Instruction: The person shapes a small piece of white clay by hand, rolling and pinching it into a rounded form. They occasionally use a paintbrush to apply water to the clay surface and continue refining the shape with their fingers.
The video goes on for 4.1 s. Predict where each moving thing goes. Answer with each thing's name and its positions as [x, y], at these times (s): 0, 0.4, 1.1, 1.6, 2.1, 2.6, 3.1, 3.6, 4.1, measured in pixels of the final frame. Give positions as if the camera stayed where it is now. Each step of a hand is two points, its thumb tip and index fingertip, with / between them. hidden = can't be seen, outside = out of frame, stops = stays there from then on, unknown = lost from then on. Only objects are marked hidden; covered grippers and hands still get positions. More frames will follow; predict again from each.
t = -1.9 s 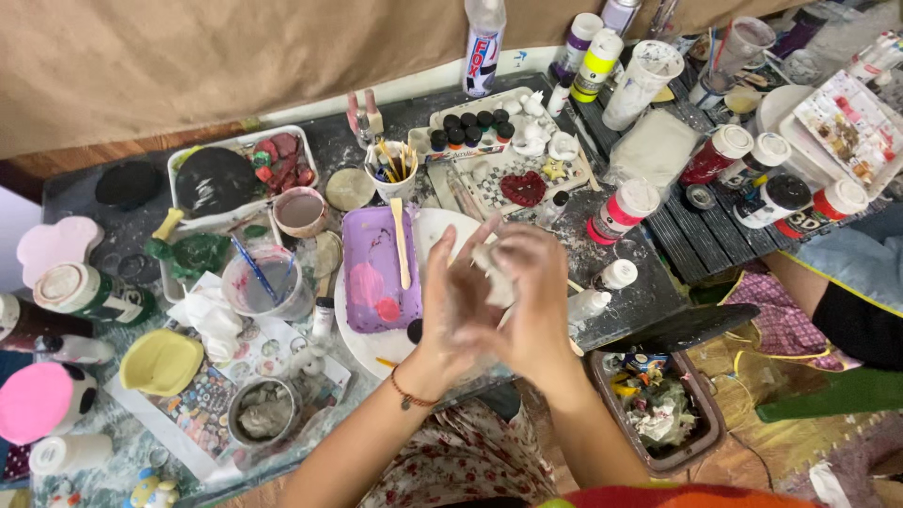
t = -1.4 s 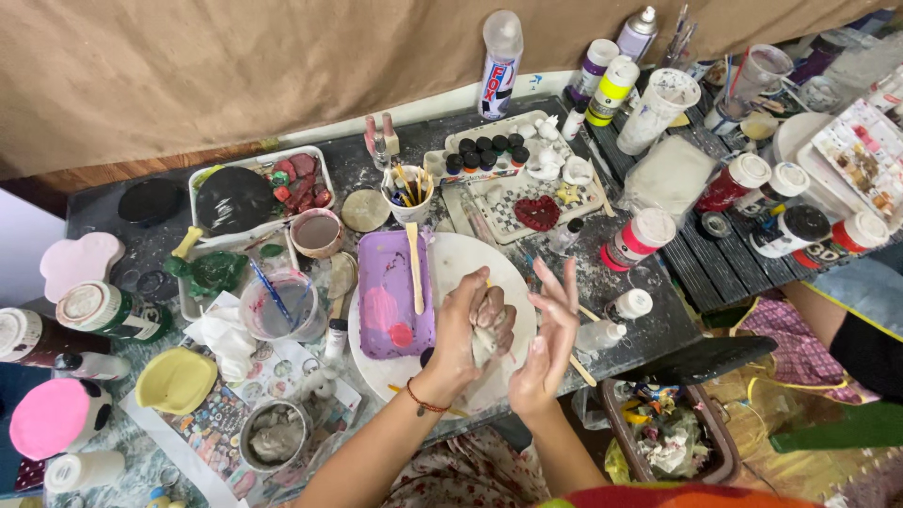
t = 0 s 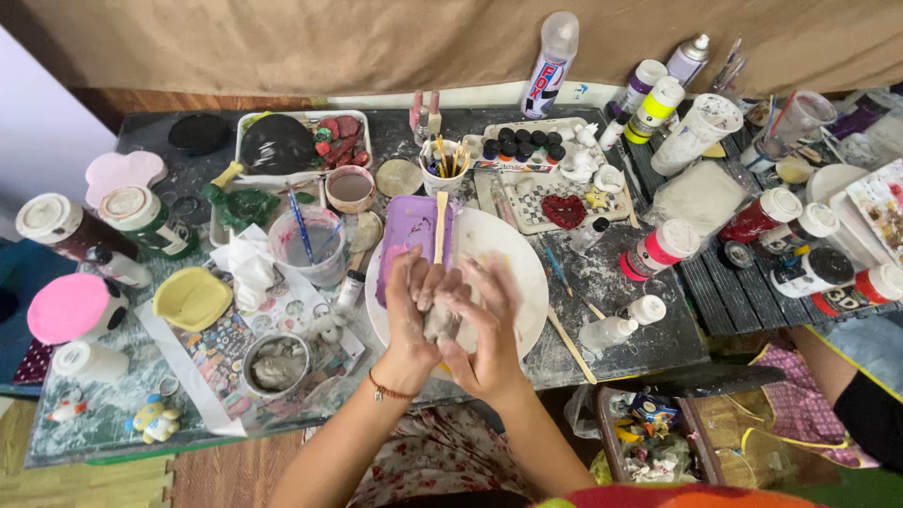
small piece of white clay: [440, 319] [432, 312] [478, 315] [490, 302] [422, 288] [395, 269] [334, 310] [275, 350] [216, 389]
grey-white clay lump: hidden hidden hidden hidden [512, 245] [490, 241] [478, 270] stops
left hand: [414, 245]/[410, 292] [380, 270]/[428, 303] [472, 268]/[472, 297] [498, 283]/[506, 274] [410, 247]/[431, 246] [373, 251]/[393, 245] [379, 247]/[387, 292] [331, 275]/[364, 229] [158, 371]/[189, 352]
right hand: [436, 329]/[449, 287] [412, 320]/[446, 259] [492, 277]/[496, 301] [532, 272]/[525, 288] [503, 245]/[521, 232] [475, 247]/[491, 223] [458, 255]/[466, 231] [315, 341]/[316, 274] [180, 397]/[185, 317]

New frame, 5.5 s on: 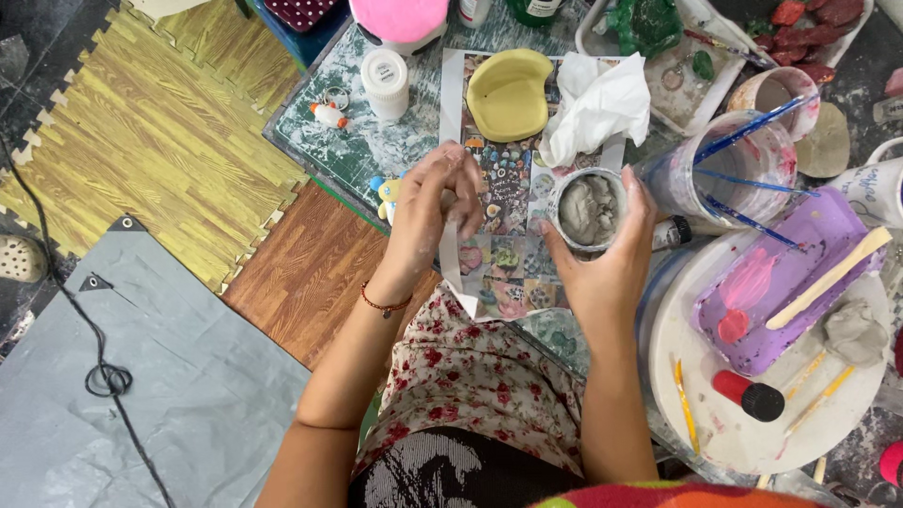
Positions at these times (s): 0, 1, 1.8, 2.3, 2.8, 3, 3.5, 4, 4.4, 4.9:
small piece of white clay: [447, 202] hidden hidden hidden hidden hidden hidden hidden hidden [397, 174]
yellow clay dish: [509, 95] [485, 93] [509, 89] [518, 114] [551, 123] [550, 122] [543, 115] [534, 88] [582, 118] [596, 284]
left hand: [452, 153]/[465, 179] [442, 161]/[454, 143] [446, 177]/[434, 126] [484, 162]/[488, 131] [503, 177]/[502, 133] [499, 175]/[497, 130] [489, 160]/[487, 117] [487, 127]/[484, 82] [480, 119]/[484, 65] [460, 161]/[441, 100]
right hand: [544, 225]/[634, 171] [485, 137]/[465, 13] [530, 70]/[534, 44] [531, 103]/[554, 71] [511, 135]/[582, 86] [515, 152]/[590, 73] [550, 161]/[633, 104] [591, 130]/[625, 58] [617, 140]/[627, 110] [633, 311]/[633, 248]

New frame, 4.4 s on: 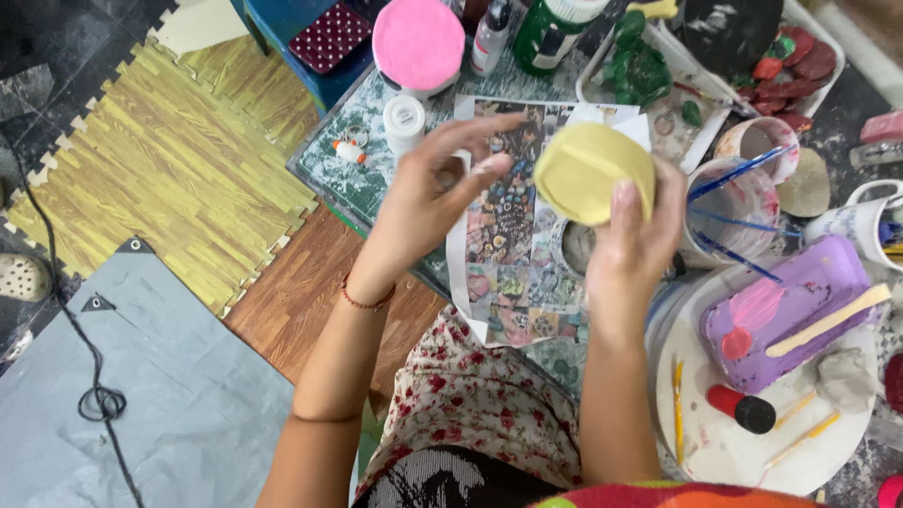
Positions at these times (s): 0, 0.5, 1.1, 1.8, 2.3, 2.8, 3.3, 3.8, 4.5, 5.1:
small piece of white clay: hidden [422, 211] [458, 228] [591, 292] [657, 364] [736, 376] [702, 382] [752, 412] [754, 423] [770, 469]
yellow clay dish: [594, 174] [600, 324] [579, 250] [737, 356] [845, 454] [866, 489] outside outside outside [793, 487]
left hand: [502, 168]/[509, 122] [480, 203]/[467, 148] [497, 221]/[501, 175] [607, 301]/[610, 296] [663, 355]/[671, 362] [754, 401]/[783, 390] [715, 400]/[729, 397] [759, 399]/[767, 413] [766, 429]/[779, 420] [770, 465]/[786, 472]
right hand: [626, 196]/[634, 168] [636, 352]/[637, 292] [634, 253]/[616, 215] [828, 395]/[789, 336] outside outside outside outside outside outside/[836, 486]

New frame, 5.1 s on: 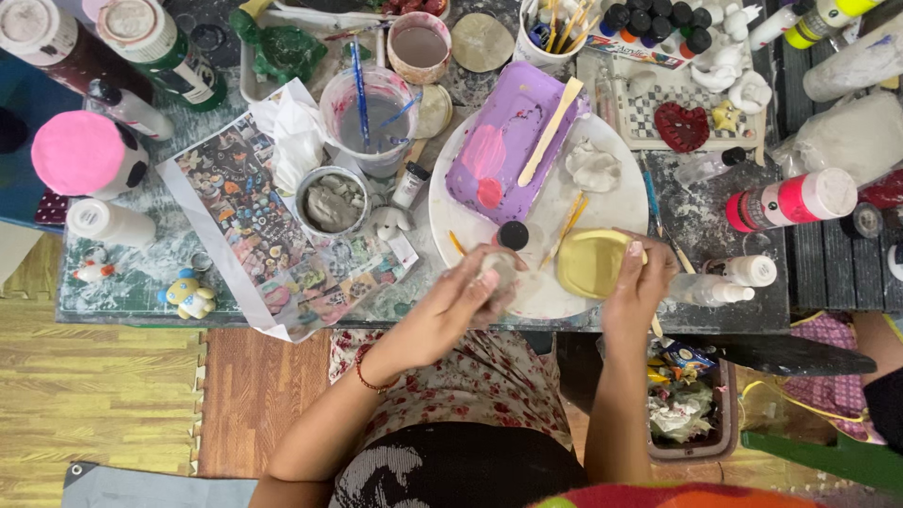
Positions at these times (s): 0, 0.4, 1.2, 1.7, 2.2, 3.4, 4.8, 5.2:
small piece of white clay: [497, 274] [503, 281] [412, 271] [395, 279] [512, 248] [634, 219] hidden hidden
left hand: [487, 272]/[515, 266] [503, 276]/[522, 290] [393, 264]/[423, 257] [378, 275]/[394, 276] [396, 271]/[397, 244] [579, 203]/[585, 168] [404, 130]/[493, 79] [413, 136]/[506, 87]
right hand: [631, 247]/[620, 240] [615, 257]/[622, 239] [415, 282]/[412, 262] [397, 274]/[399, 264] [519, 249]/[523, 235] [634, 210]/[629, 197] [446, 323]/[454, 238] [462, 334]/[465, 242]

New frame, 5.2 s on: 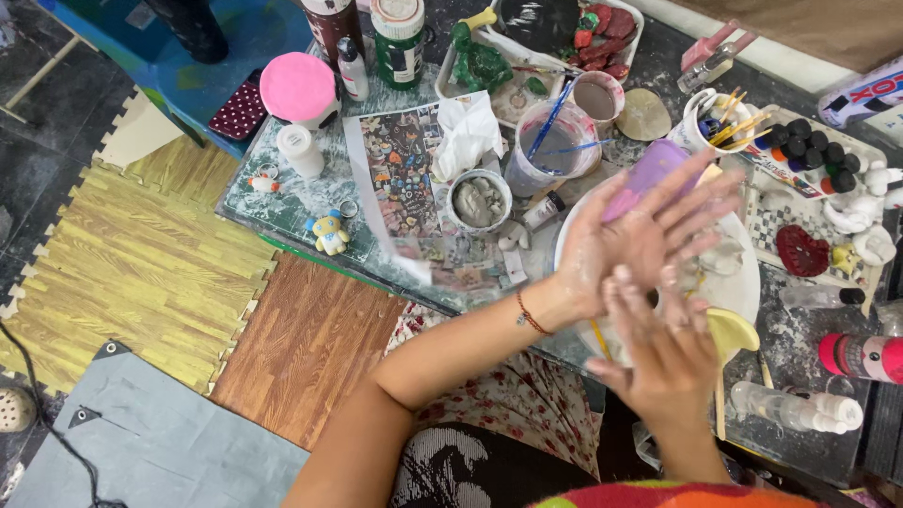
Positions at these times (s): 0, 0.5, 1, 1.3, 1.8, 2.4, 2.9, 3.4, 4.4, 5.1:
small piece of white clay: hidden hidden hidden [627, 310] [640, 316] [696, 327] [674, 323] [673, 325] [661, 304] [660, 316]
left hand: [620, 170]/[709, 158] [633, 178]/[727, 172] [647, 204]/[746, 212] [622, 193]/[720, 190] [635, 212]/[736, 213] [686, 324]/[708, 330] [658, 323]/[682, 326] [657, 325]/[681, 326] [650, 318]/[671, 300] [651, 332]/[669, 313]
right hand: [591, 351]/[618, 274] [604, 339]/[629, 279] [616, 349]/[628, 298] [614, 361]/[630, 300] [625, 328]/[641, 297] [674, 316]/[719, 319] [651, 333]/[688, 309] [649, 339]/[689, 310] [660, 314]/[682, 294] [650, 314]/[678, 299]

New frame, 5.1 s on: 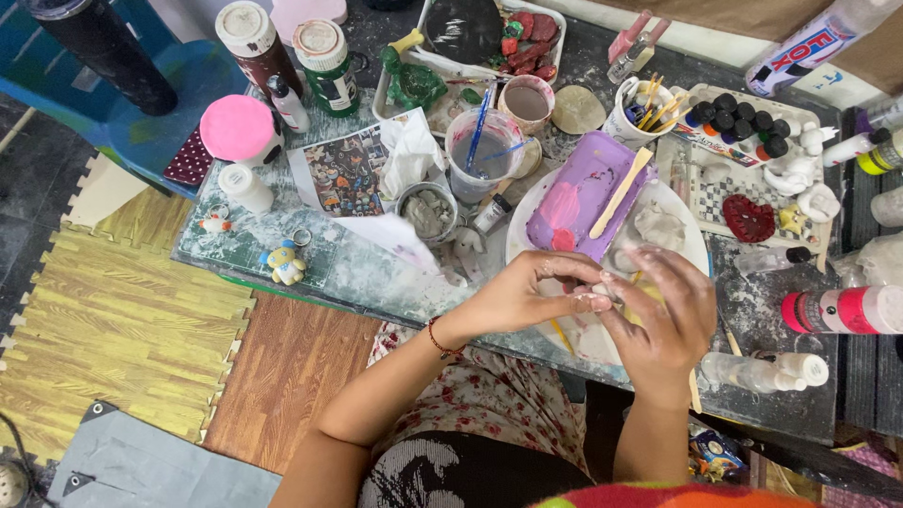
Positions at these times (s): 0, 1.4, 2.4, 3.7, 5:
small piece of white clay: [601, 294] [515, 276] [511, 273] [543, 279] [503, 284]
left hand: [595, 310]/[610, 289] [520, 300]/[530, 278] [513, 294]/[528, 273] [525, 276]/[559, 278] [478, 201]/[562, 182]
right hand: [593, 293]/[612, 275] [517, 288]/[522, 265] [516, 285]/[519, 265] [532, 291]/[551, 266] [505, 329]/[514, 273]

